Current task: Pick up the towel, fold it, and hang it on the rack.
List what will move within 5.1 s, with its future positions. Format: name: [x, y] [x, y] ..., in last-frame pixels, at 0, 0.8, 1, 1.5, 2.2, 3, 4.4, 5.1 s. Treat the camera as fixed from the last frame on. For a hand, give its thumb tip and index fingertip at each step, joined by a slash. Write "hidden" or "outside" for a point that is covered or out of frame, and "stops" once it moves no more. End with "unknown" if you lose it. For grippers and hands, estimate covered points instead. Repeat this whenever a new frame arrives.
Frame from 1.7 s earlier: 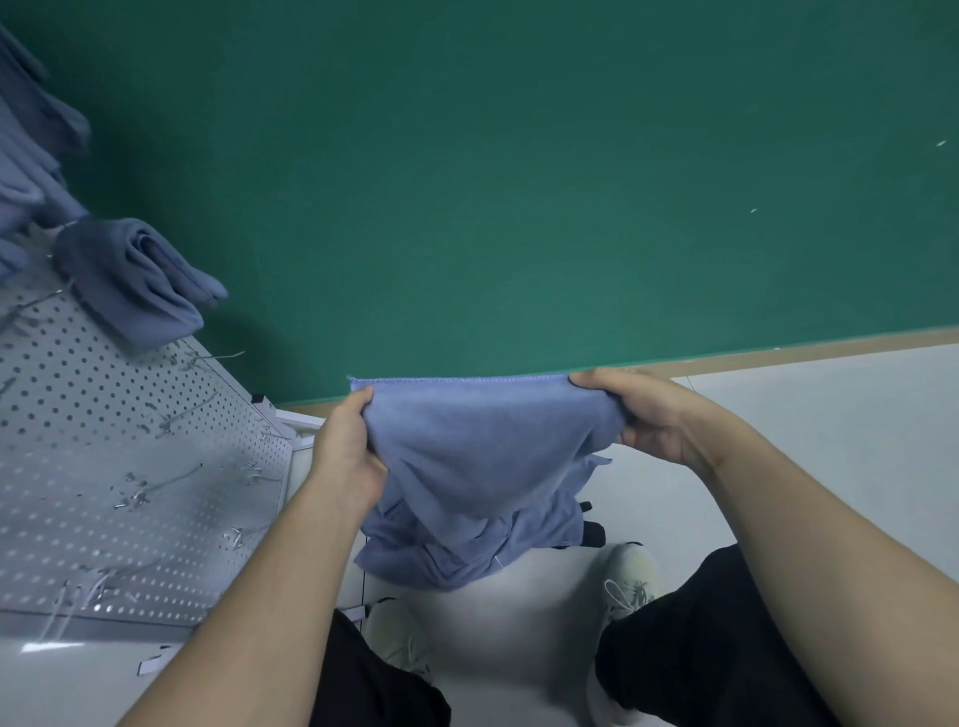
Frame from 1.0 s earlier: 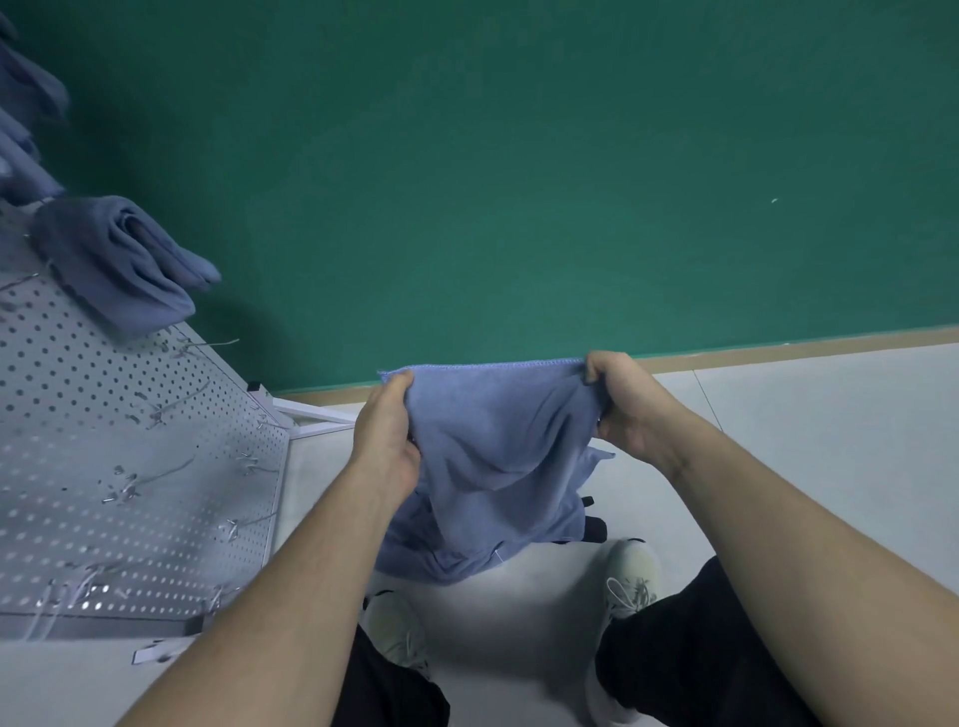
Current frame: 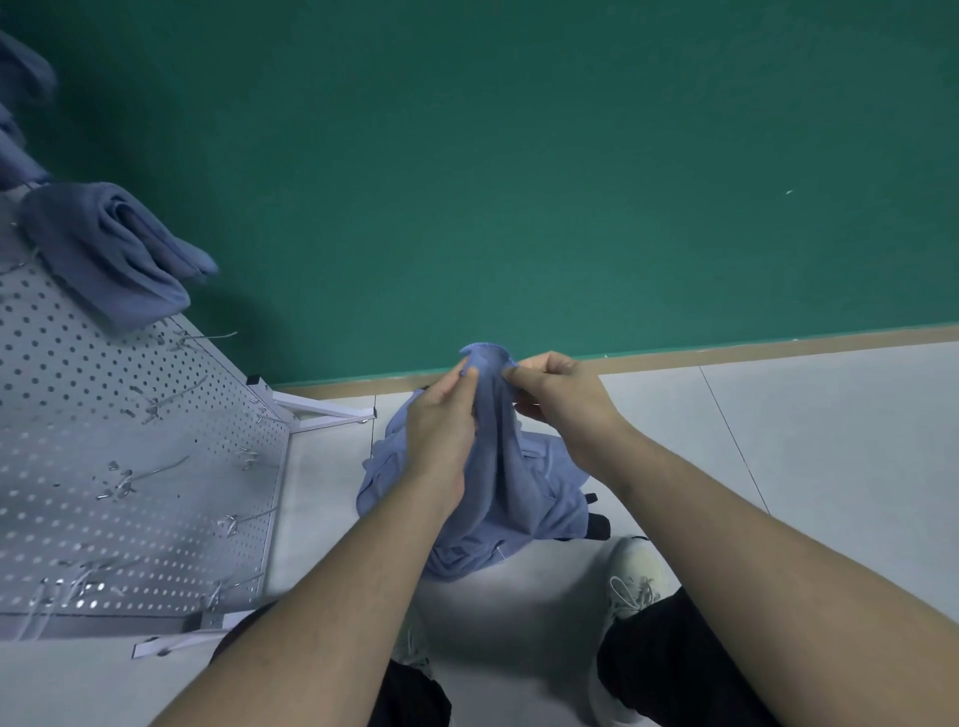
blue towel: [494, 442] [504, 464] [504, 465] [492, 437] [490, 427] [550, 333] [513, 458] [610, 566]
left hand: [475, 370]/[478, 363] [491, 376]/[502, 364] [508, 380]/[515, 356] [480, 363]/[489, 357] [443, 355]/[442, 372] [355, 100]/[368, 134] [415, 179]/[422, 103] [495, 304]/[512, 185]
right hand: [508, 374]/[518, 379] [494, 371]/[489, 378] [501, 366]/[490, 374] [536, 377]/[520, 339] [555, 375]/[565, 378] [624, 158]/[622, 157] [635, 192]/[584, 111] [663, 194]/[578, 217]

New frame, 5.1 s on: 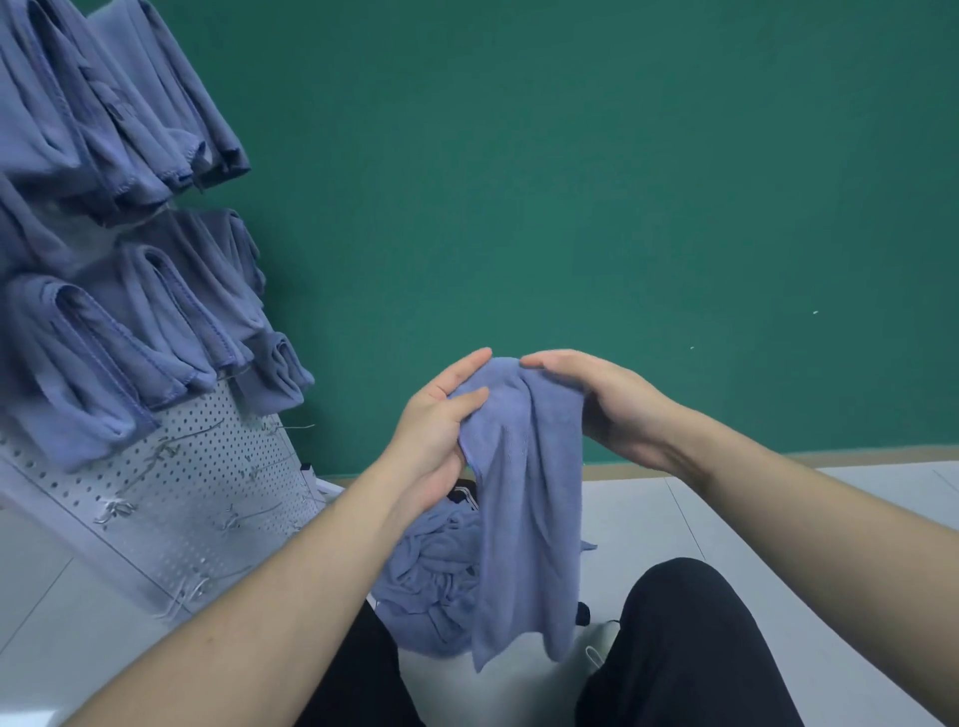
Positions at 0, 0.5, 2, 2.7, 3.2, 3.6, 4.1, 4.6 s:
blue towel: [527, 487] [491, 454] [510, 482] [544, 458] [542, 490] [522, 479] [524, 527] [523, 453]
left hand: [489, 394]/[495, 357] [462, 379]/[454, 355] [471, 390]/[473, 368] [481, 404]/[489, 392] [487, 393]/[494, 366] [500, 423]/[507, 408] [488, 465]/[503, 442] [474, 387]/[464, 403]
right hand: [532, 364]/[513, 368] [533, 398]/[502, 391] [540, 400]/[514, 401] [574, 374]/[547, 372] [552, 370]/[545, 364] [569, 385]/[542, 392] [554, 472]/[551, 453] [565, 372]/[553, 388]

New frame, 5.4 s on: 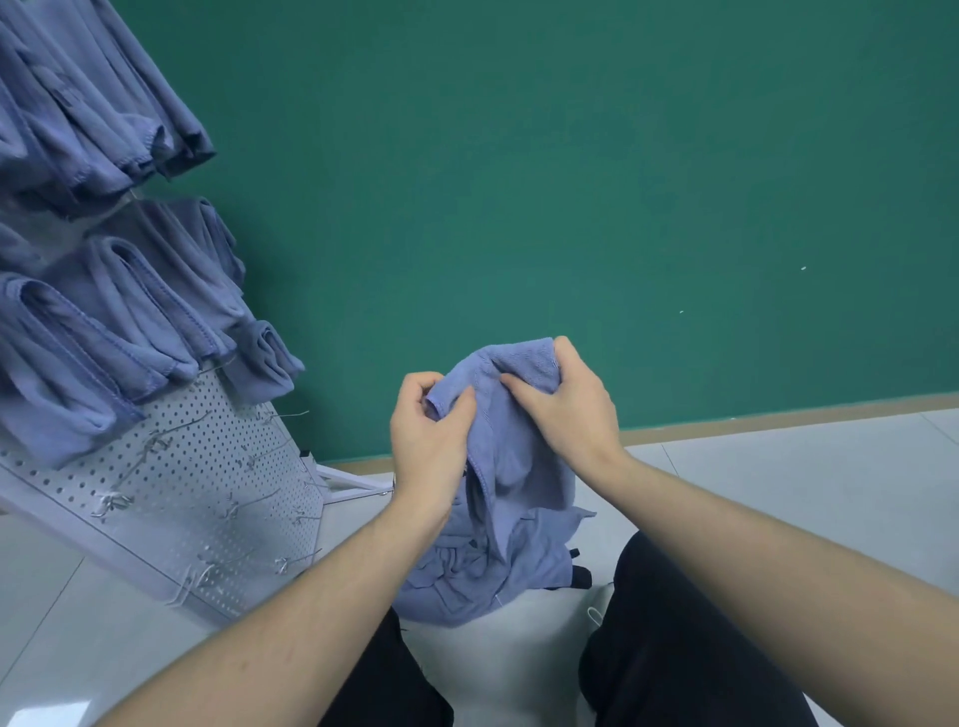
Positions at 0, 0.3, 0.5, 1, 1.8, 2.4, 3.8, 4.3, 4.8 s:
blue towel: [506, 435] [512, 458] [501, 451] [487, 429] [473, 417] [456, 453] [271, 394] [264, 401] [264, 413]
left hand: [468, 395]/[454, 393] [489, 390]/[477, 389] [483, 372]/[471, 375] [488, 367]/[485, 371] [412, 337]/[432, 334] [350, 461]/[354, 448] [207, 373]/[216, 358] unknown
right hand: [508, 375]/[546, 381] [496, 378]/[535, 393] [492, 386]/[508, 388] [499, 420]/[462, 370] [466, 448]/[485, 438] [425, 426]/[442, 432] [232, 344]/[233, 350] [228, 340]/[228, 343] [223, 353]/[237, 378]

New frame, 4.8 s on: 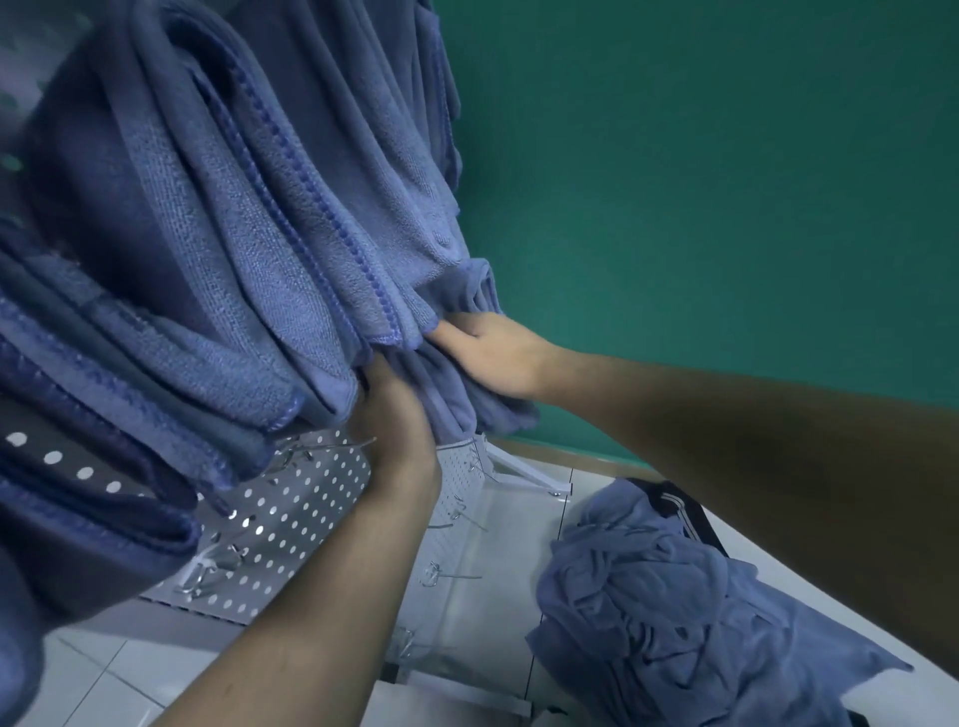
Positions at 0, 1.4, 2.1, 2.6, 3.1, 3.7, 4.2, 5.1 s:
blue towel: [447, 382] [401, 371] stops
blue towel: hidden [759, 708] [733, 620] [689, 583] [680, 586] [787, 581] outside [912, 702]
left hand: [362, 336]/[365, 334] [631, 517]/[637, 519] [689, 571]/[694, 562] [653, 586]/[654, 593] [648, 580]/[647, 587] [768, 566]/[749, 523] [898, 569]/[950, 589] [745, 495]/[771, 516]
right hand: [413, 316]/[426, 353] [746, 532]/[722, 499] [810, 625]/[794, 608] [731, 584]/[735, 563] [703, 577]/[711, 578] [831, 538]/[800, 500] [934, 614]/outside outside

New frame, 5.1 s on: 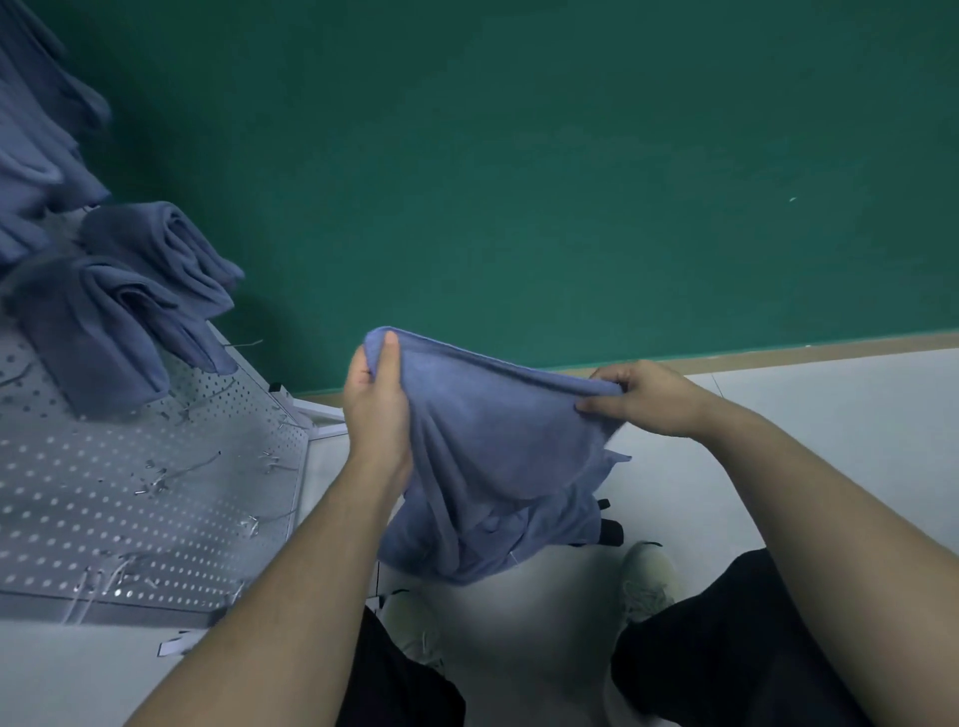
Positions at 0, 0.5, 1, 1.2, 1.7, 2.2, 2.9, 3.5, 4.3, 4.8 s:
blue towel: [494, 427] [508, 418] [542, 451] [535, 440] [520, 454] [525, 463] [521, 458] [513, 435] [534, 426] [554, 407]
left hand: [392, 336]/[406, 344] [403, 357]/[409, 360] [450, 375]/[461, 366] [467, 372]/[484, 372] [497, 367]/[502, 364] [502, 371]/[511, 369] [488, 361]/[505, 365] [456, 352]/[473, 363] [449, 328]/[465, 338] [510, 297]/[510, 270]
right hand: [577, 407]/[596, 413] [604, 316]/[623, 335] [624, 344]/[639, 350] [561, 357]/[585, 364] [511, 366]/[523, 377] [514, 363]/[520, 373] [520, 381]/[517, 354] [529, 391]/[554, 389] [581, 355]/[611, 326] [631, 247]/[659, 251]

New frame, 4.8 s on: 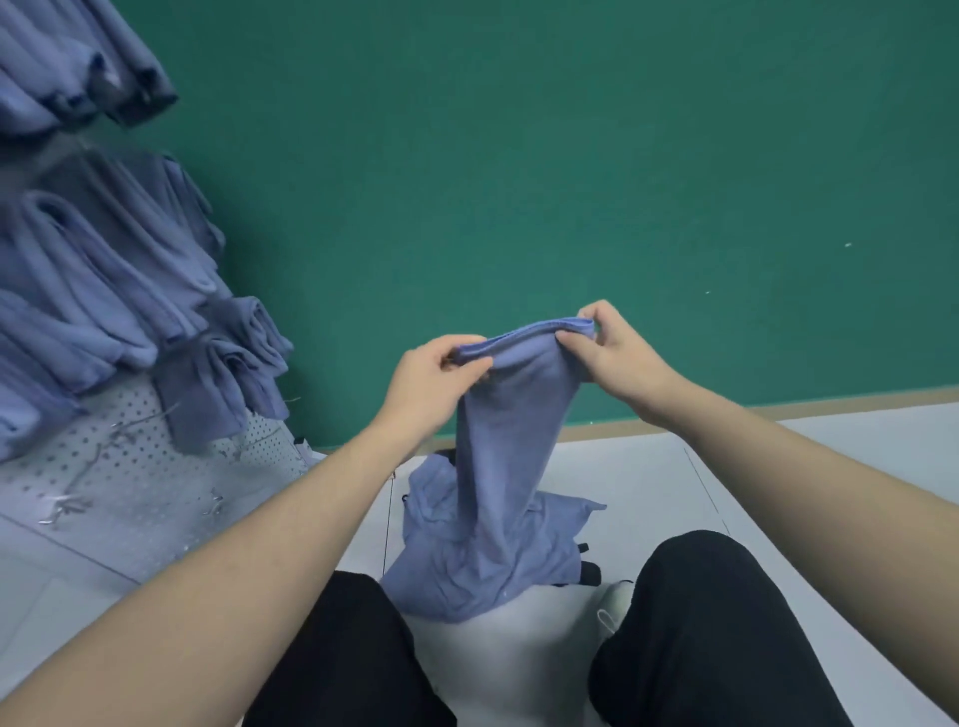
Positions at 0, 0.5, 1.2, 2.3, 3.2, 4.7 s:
blue towel: [509, 420] [516, 409] [523, 419] [557, 460] [522, 470] [503, 447]
left hand: [487, 360]/[487, 345] [458, 306]/[467, 320] [495, 362]/[493, 337] [539, 404]/[540, 392] [485, 396]/[513, 402] [459, 384]/[462, 344]
right hand: [558, 332]/[573, 334] [553, 291]/[552, 301] [533, 275]/[509, 306] [539, 313]/[549, 329] [531, 332]/[533, 346] [549, 350]/[535, 334]

